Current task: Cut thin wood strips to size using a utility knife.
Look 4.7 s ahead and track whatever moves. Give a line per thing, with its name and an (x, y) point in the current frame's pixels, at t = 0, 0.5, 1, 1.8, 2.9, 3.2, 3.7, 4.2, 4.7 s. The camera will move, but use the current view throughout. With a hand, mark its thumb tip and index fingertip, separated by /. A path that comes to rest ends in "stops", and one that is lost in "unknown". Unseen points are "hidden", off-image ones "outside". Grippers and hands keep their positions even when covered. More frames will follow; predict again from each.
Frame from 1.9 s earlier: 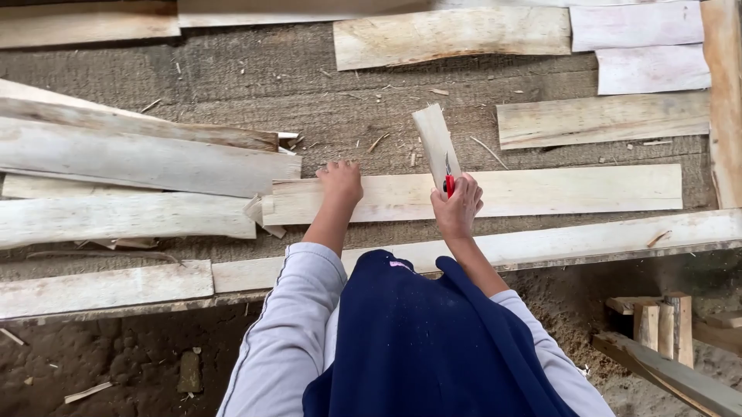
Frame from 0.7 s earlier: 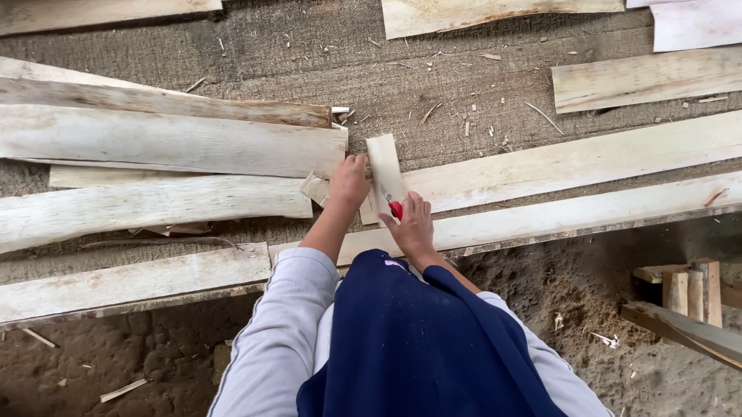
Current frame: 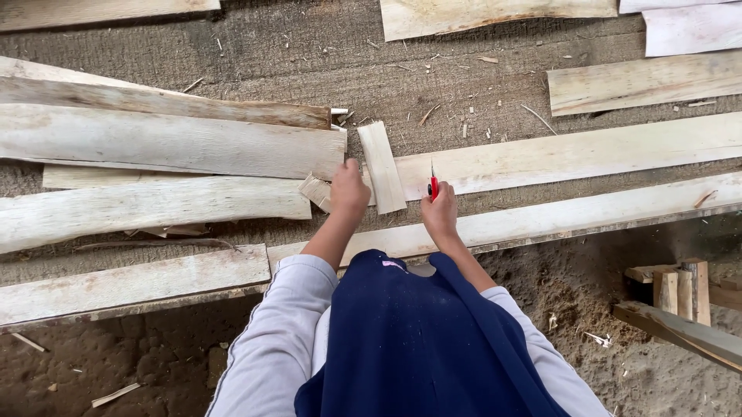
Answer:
red utility knife: (434, 186) (407, 195) (425, 188) (424, 182) (397, 179) (398, 189) (400, 217) (399, 180) (396, 181)
left hand: (356, 185)/(356, 176) (388, 204)/(383, 168) (385, 205)/(383, 168) stops
right hand: (426, 199)/(434, 193) (395, 205)/(402, 199) (412, 194)/(415, 193) (412, 184)/(417, 183) (394, 188)/(403, 182) (395, 203)/(403, 196) (400, 234)/(406, 228) (396, 190)/(405, 186) (394, 190)/(402, 184)

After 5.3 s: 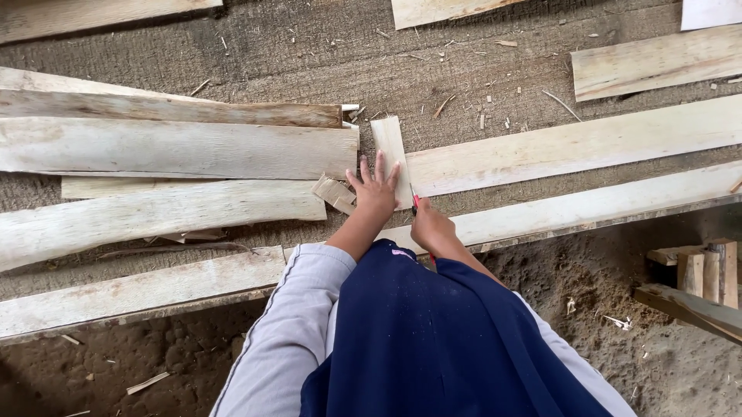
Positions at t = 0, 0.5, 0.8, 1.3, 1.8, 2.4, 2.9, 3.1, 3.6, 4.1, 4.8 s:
red utility knife: (416, 205) (421, 219) (415, 173) (415, 184) (419, 218) (414, 178) (414, 187) (417, 208) (421, 222) (403, 182) (407, 178)
left hand: (396, 204)/(396, 167) (396, 203)/(396, 167) (396, 203)/(396, 167) (395, 202)/(397, 167) (396, 204)/(395, 167) (397, 202)/(397, 167) (396, 202)/(397, 166) (397, 203)/(397, 166) (397, 205)/(397, 167) (378, 193)/(377, 161) (377, 178)/(376, 165)
right hand: (416, 223)/(423, 214) (422, 234)/(428, 228) (413, 185)/(421, 180) (415, 198)/(421, 189) (420, 237)/(426, 227) (411, 190)/(419, 184) (415, 200)/(420, 193) (417, 225)/(424, 216) (421, 240)/(428, 232) (393, 204)/(413, 190) (394, 191)/(406, 181)

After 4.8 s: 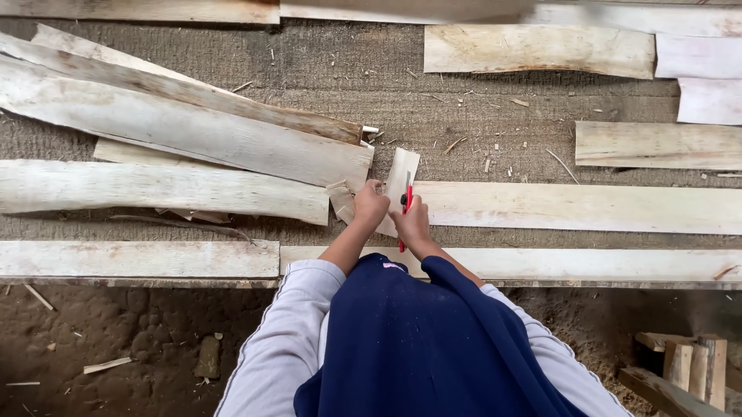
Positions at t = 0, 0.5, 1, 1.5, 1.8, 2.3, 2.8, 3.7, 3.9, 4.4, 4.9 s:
red utility knife: (407, 202) (481, 187) (428, 209) (428, 207) (437, 197) (443, 200) (468, 193) (433, 198) (431, 199) (466, 199) (517, 214)
short wooden guide piece: (398, 189) (480, 178) (484, 179) (484, 179) (484, 179) (484, 179) (484, 178) (448, 183) (448, 187) (474, 191) (513, 196)
long pale wood strip: (576, 207) (576, 207) (579, 211) (579, 208) (581, 211) (584, 211) (588, 212) (570, 210) (570, 213) (553, 211) (545, 210)
small square wood offcut: hidden (396, 204) (397, 208) (348, 196) (357, 195) stops
thin wood sliver: hidden hidden hidden (402, 188) (408, 187) (374, 179) (339, 170) stops
left hand: (380, 198)/(381, 186) (398, 205)/(390, 182) (397, 199)/(395, 189) (384, 188)/(382, 184) (404, 196)/(403, 194) (400, 194)/(400, 185) (433, 212)/(426, 183) (394, 199)/(396, 193) (392, 201)/(397, 197) (386, 200)/(388, 188) (480, 228)/(484, 202)
right hand: (393, 211)/(405, 205) (473, 201)/(483, 191) (432, 221)/(436, 209) (432, 220)/(436, 208) (437, 209)/(443, 200) (443, 208)/(448, 204) (462, 204)/(473, 199) (426, 204)/(440, 200) (418, 204)/(445, 197) (458, 217)/(482, 203) (513, 225)/(528, 211)

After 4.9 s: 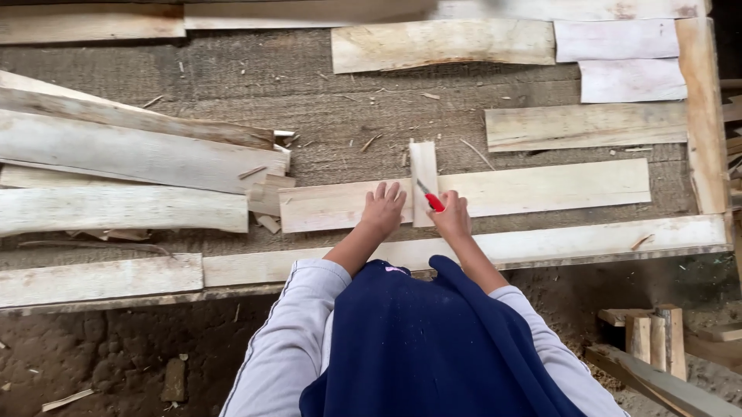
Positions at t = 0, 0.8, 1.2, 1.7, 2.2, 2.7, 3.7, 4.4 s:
red utility knife: (432, 202) (447, 202) (451, 201) (457, 198) (463, 193) (463, 193) (483, 195) (467, 196)
short wooden guide piece: (424, 184) (433, 188) (433, 186) (439, 190) (441, 190) (448, 188) stops
left hand: (402, 219)/(404, 194) (426, 212)/(422, 187) (426, 208)/(423, 186) (433, 208)/(432, 189) (432, 203)/(432, 188) (440, 216)/(442, 187) (442, 223)/(447, 187) (444, 224)/(448, 188)
right hand: (429, 212)/(443, 198) (441, 211)/(443, 195) (442, 213)/(447, 201) (445, 211)/(451, 204) (450, 205)/(454, 199) (459, 201)/(458, 197) (474, 193)/(475, 198) (460, 205)/(471, 205)

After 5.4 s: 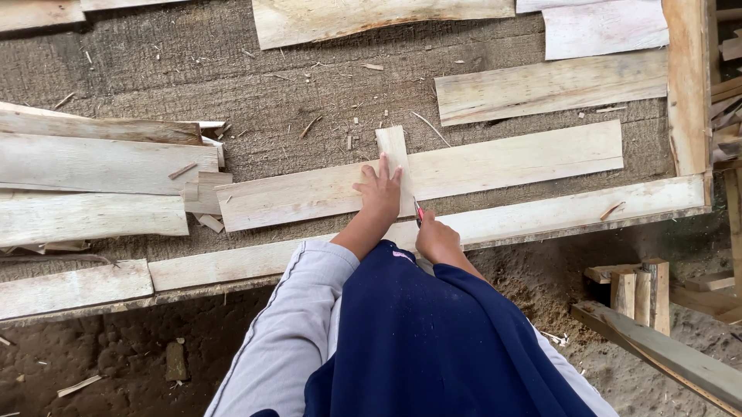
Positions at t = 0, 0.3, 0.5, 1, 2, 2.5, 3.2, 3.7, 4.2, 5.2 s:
red utility knife: (420, 217) (427, 211) (420, 177) (416, 181) (419, 171) (416, 182) (429, 211) (415, 174) (419, 210) (413, 183)
left hand: (388, 189)/(399, 171) (385, 196)/(399, 171) (385, 200)/(399, 170) (387, 195)/(400, 170) (387, 194)/(400, 169) (388, 200)/(401, 169) stops
right hand: (423, 234)/(427, 228) (422, 224)/(432, 221) (416, 188)/(426, 185) (418, 192)/(424, 188) (416, 183)/(425, 180) (419, 195)/(424, 191) (427, 227)/(433, 223) (414, 184)/(423, 180) (426, 229)/(427, 222) (396, 200)/(420, 191)

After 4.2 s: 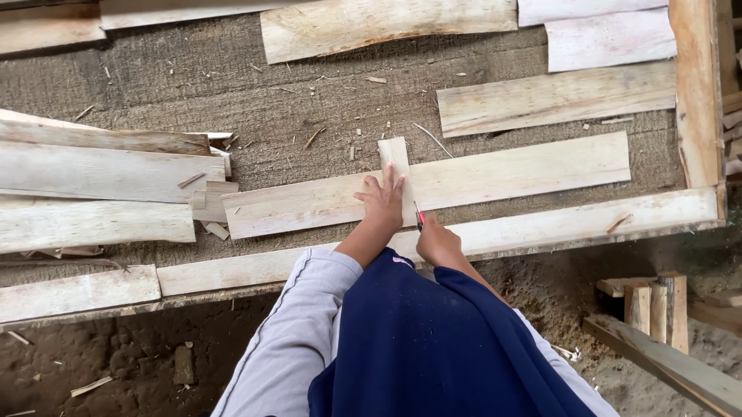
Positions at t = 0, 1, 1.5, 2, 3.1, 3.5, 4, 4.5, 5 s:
red utility knife: (420, 220) (415, 193) (449, 198) (468, 213) (465, 211) (444, 218) (447, 208) (444, 168) (449, 150)
short wooden guide piece: (398, 182) (397, 178) (388, 180) (389, 186) (387, 189) (387, 189) (392, 198) stops
long pale wood strip: (429, 184) (429, 184) (424, 187) (444, 191) (495, 175) (513, 170) (540, 157) (453, 138) (427, 78)
left hand: (388, 213)/(402, 180) (390, 212)/(392, 178) (380, 208)/(377, 165) (375, 189)/(368, 183) (385, 219)/(395, 197) (385, 220)/(395, 198) (386, 178)/(380, 165) (338, 167)/(311, 139) (342, 160)/(347, 137)
right hand: (426, 239)/(428, 232) (397, 210)/(422, 201) (432, 207)/(438, 200) (450, 208)/(464, 206) (440, 209)/(456, 191) (431, 211)/(440, 190) (423, 203)/(437, 182) (423, 160)/(434, 154) (431, 142)/(448, 132)

